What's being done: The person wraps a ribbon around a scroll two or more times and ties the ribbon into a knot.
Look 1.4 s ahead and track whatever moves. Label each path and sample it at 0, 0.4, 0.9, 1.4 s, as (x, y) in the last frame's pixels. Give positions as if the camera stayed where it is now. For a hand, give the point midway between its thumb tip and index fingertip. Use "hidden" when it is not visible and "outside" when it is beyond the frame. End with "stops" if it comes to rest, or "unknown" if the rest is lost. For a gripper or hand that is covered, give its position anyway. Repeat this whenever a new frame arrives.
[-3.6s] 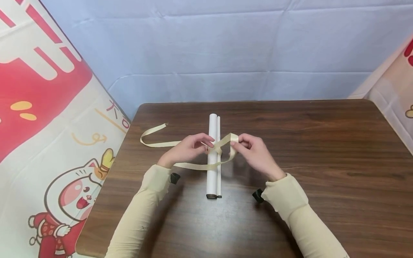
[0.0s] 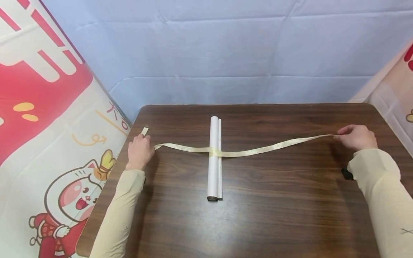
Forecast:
left hand: (154, 145) (175, 140) (204, 145) (218, 147)
right hand: (343, 135) (336, 138) (297, 138) (253, 146)

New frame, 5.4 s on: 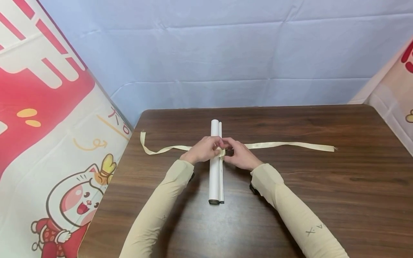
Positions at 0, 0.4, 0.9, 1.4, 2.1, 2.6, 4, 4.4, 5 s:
left hand: (226, 149) (225, 149) (227, 151) (227, 152) (227, 151) (224, 149) (221, 149) (221, 150) (217, 150)
right hand: (225, 149) (224, 151) (226, 148) (227, 150) (226, 161) (231, 161) (232, 157) (233, 164) (237, 156)

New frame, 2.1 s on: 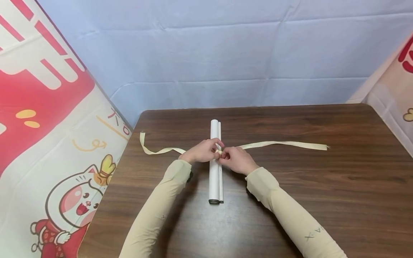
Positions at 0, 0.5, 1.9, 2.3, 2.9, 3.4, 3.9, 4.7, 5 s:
left hand: (226, 151) (223, 149) (220, 149) (220, 149) (217, 150) (215, 150) (214, 151) (212, 151) (211, 151)
right hand: (225, 160) (230, 161) (231, 157) (232, 164) (236, 156) (244, 162) (245, 157) (256, 172) (262, 174)

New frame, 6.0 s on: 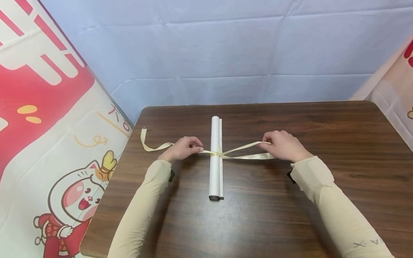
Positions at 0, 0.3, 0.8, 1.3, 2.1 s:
left hand: (207, 149) (206, 149) (204, 149) (199, 153) (199, 154)
right hand: (267, 147) (271, 146) (272, 143) (275, 143) (283, 147)

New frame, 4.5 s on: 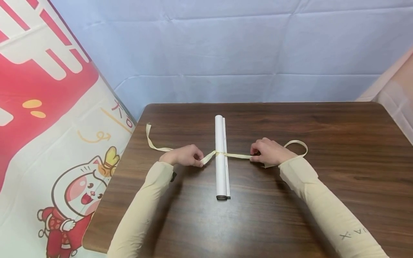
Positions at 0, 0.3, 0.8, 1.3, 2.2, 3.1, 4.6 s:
left hand: (207, 165) (212, 159) (217, 151) (220, 148) (222, 142) (225, 146) (221, 148)
right hand: (257, 158) (254, 158) (251, 159) (247, 160) (245, 150) (229, 139) (224, 146)

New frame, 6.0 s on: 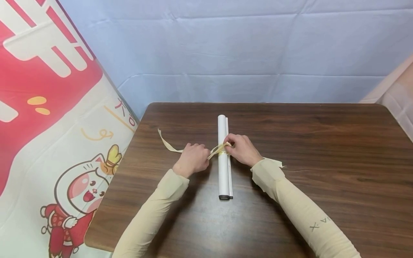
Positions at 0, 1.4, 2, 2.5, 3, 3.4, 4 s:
left hand: (209, 160) (219, 190) (222, 203) (234, 208) (243, 224) (252, 242) (259, 238)

